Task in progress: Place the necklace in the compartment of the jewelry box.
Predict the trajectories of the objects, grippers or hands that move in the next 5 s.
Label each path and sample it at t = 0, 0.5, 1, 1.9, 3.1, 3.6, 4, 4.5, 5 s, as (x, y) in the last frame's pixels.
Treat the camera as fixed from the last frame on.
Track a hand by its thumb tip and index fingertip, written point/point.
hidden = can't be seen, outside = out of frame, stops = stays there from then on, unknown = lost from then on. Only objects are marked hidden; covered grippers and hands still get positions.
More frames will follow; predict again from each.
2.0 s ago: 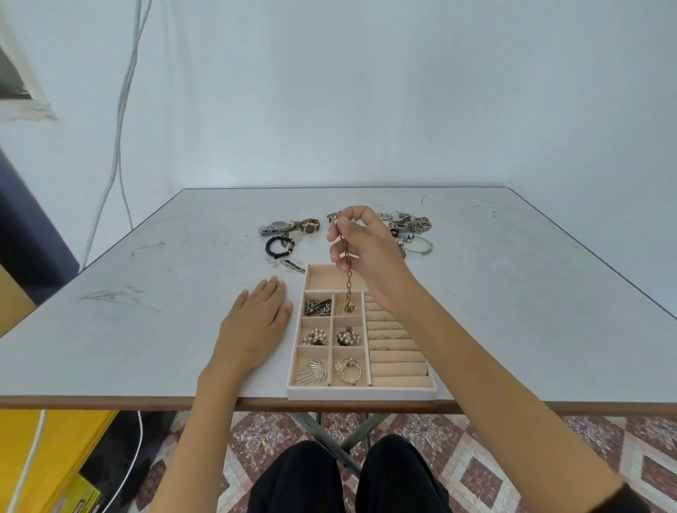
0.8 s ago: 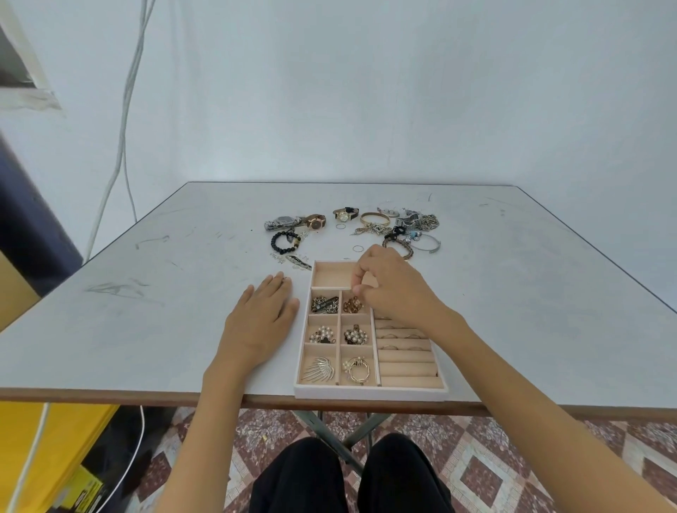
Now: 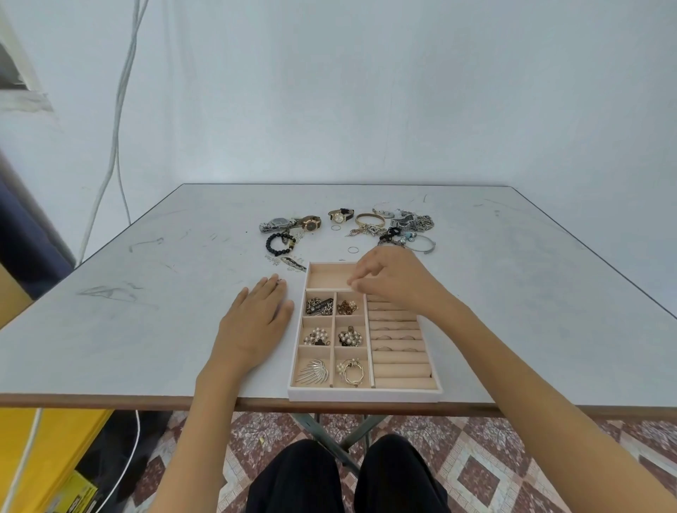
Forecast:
heart-link jewelry piece: hidden hidden hidden (381, 200) (377, 182) (358, 241) (352, 286) (347, 307) (349, 308)
silver dangling jewelry piece: hidden hidden (358, 231) (361, 231) (314, 169) (308, 249) (311, 264) (309, 263) (316, 267)
left hand: (286, 298)/(283, 275) (287, 294)/(286, 283) (311, 234)/(323, 234) (354, 226)/(352, 229) (307, 156)/(314, 167) (299, 237)/(306, 247) (298, 249)/(305, 256) (300, 252)/(307, 258) (307, 255)/(314, 262)
right hand: (352, 282)/(348, 282) (396, 238)/(388, 231) (378, 229)/(377, 225) (378, 198)/(382, 201) (378, 189)/(384, 186) (363, 244)/(363, 240) (357, 279)/(351, 278) (349, 299)/(341, 297) (433, 281)/(423, 259)

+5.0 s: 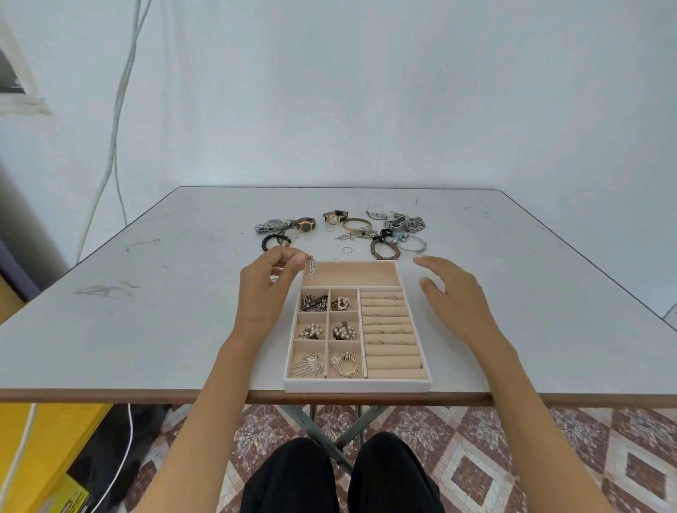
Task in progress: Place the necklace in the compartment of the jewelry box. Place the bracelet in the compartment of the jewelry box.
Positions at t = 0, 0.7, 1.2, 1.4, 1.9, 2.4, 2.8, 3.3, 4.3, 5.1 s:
silver dangling jewelry piece: (311, 264) (320, 269) (323, 299) (310, 317) (311, 354) (315, 366) (309, 366) stops
metal chain bracelet: hidden hidden hidden hidden hidden hidden hidden hidden (355, 231) (362, 215)
left hand: (302, 252)/(309, 260) (312, 257)/(319, 262) (319, 281)/(325, 286) (311, 295)/(316, 301) (319, 334)/(321, 336) (322, 367)/(314, 353) (331, 359)/(318, 352) (304, 268)/(309, 268) (330, 244)/(338, 240) (336, 244)/(332, 241)
right hand: (424, 278)/(414, 257) (421, 300)/(418, 278) (421, 301)/(418, 280) (420, 301)/(417, 280) (421, 301)/(417, 280) (421, 302)/(417, 281) (421, 302)/(416, 281) (420, 301)/(416, 282) (353, 227)/(355, 223) (360, 206)/(362, 209)

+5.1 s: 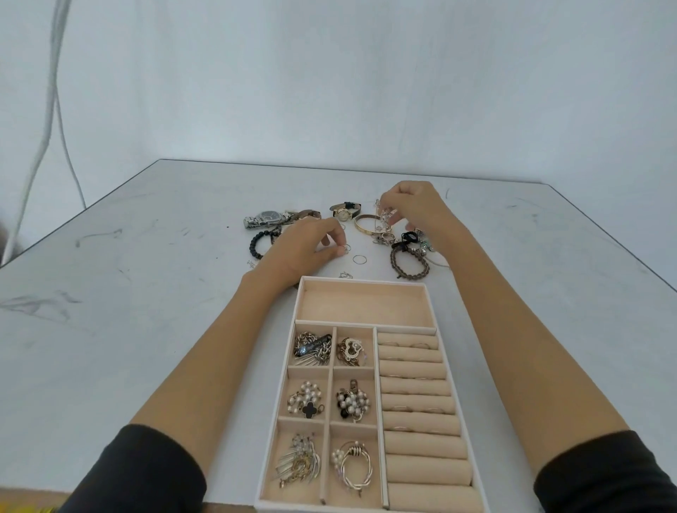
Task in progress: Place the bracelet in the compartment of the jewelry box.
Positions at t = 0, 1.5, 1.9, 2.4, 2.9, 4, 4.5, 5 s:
small silver ring-shaped piece: (346, 248) (329, 233) (316, 193) (294, 255) (342, 393) (355, 453) stops
metal chain bracelet: (382, 215) (395, 148) (405, 158) (405, 260) (421, 325) (459, 343) (370, 367) (334, 383)
left hand: (345, 250)/(341, 246) (329, 228)/(333, 227) (314, 200)/(318, 196) (295, 266)/(297, 258) (344, 410)/(341, 400) (298, 344)/(312, 314) (276, 337)/(256, 297) (276, 341)/(262, 297)
right hand: (381, 202)/(382, 207) (398, 138)/(396, 134) (406, 154)/(403, 148) (405, 252)/(402, 245) (425, 313)/(416, 298) (457, 330)/(454, 320) (376, 361)/(362, 338) (339, 381)/(324, 360)

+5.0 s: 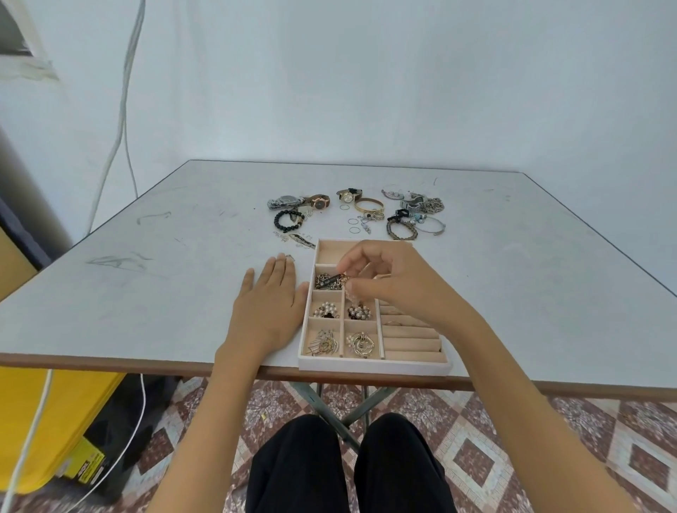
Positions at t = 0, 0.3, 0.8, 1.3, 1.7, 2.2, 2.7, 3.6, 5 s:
metal chain bracelet: (347, 287) (355, 297) (354, 303) (355, 310) stops
left hand: (302, 279)/(289, 252) (302, 279)/(289, 252) (302, 279)/(289, 252) (302, 279)/(289, 253) (302, 279)/(289, 253) (302, 280)/(289, 254) (302, 280)/(289, 254) (301, 280)/(290, 253) (348, 211)/(359, 211)
right hand: (350, 286)/(340, 273) (357, 298)/(348, 290) (349, 299)/(349, 302) (351, 309)/(348, 304) (356, 309)/(349, 305) (360, 310)/(355, 309) (363, 299)/(348, 297) (374, 266)/(367, 263) (384, 206)/(380, 205)

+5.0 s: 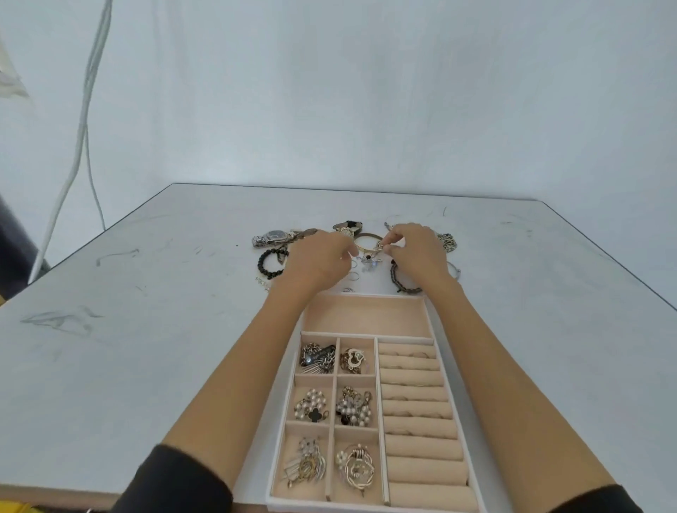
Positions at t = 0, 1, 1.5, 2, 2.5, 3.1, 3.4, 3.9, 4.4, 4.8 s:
thin silver pendant chain: (358, 259) (368, 251) (345, 241) (313, 202) (299, 214) (300, 336) (305, 370) (317, 392) (313, 398) (310, 403)
silver hoop: (380, 246) (378, 215) (395, 209) (386, 224) (373, 250) (373, 326) (380, 352) (398, 348) stops
left hand: (344, 254)/(357, 252) (370, 250)/(369, 251) (343, 234)/(350, 234) (316, 186)/(321, 185) (305, 202)/(314, 201) (310, 331)/(327, 316) (319, 364)/(326, 344) (321, 380)/(322, 371) (326, 401)/(322, 383) (261, 338)/(270, 325)
right hand: (387, 246)/(382, 245) (388, 207)/(378, 210) (409, 201)/(397, 202) (395, 214)/(387, 215) (379, 238)/(370, 239) (379, 331)/(367, 320) (385, 368)/(380, 349) (405, 364)/(403, 348) (405, 368)/(402, 353) (404, 369)/(401, 355)

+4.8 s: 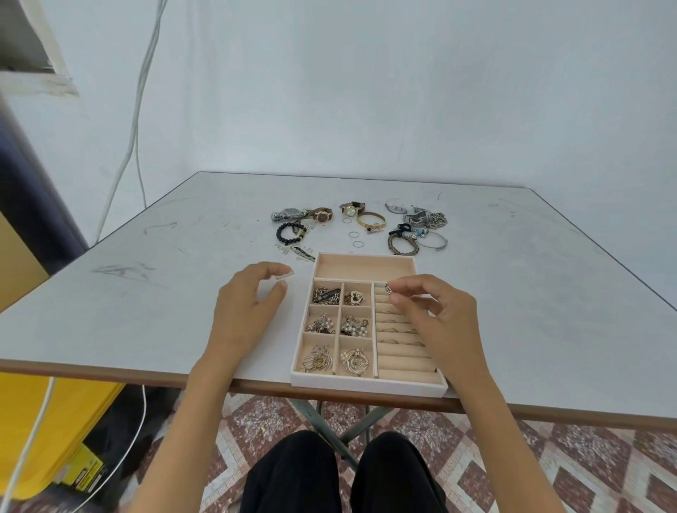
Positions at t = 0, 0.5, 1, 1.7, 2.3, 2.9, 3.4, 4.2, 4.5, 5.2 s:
silver hoop: (388, 289) (380, 291) (317, 345) (312, 354) (312, 354) (312, 354) (312, 354) (312, 354) (312, 354) hidden
thin chain with black charm: (371, 228) (371, 228) (371, 228) (371, 228) (371, 228) (371, 231) (377, 208) (362, 203) (360, 202) (355, 193)
left hand: (284, 278)/(290, 270) (289, 294)/(287, 267) (290, 294)/(287, 269) (290, 294)/(287, 268) (291, 293)/(288, 266) (292, 293)/(290, 266) (301, 244)/(308, 243) (359, 204)/(365, 197) (354, 197)/(358, 192) (352, 185)/(355, 186)
right hand: (393, 297)/(390, 285) (386, 302)/(384, 291) (317, 351)/(298, 330) (320, 332)/(307, 313) (399, 240)/(393, 234) (377, 228)/(368, 229) (379, 205)/(375, 204) (367, 205)/(366, 200) (379, 206)/(377, 203) (412, 202)/(401, 201)

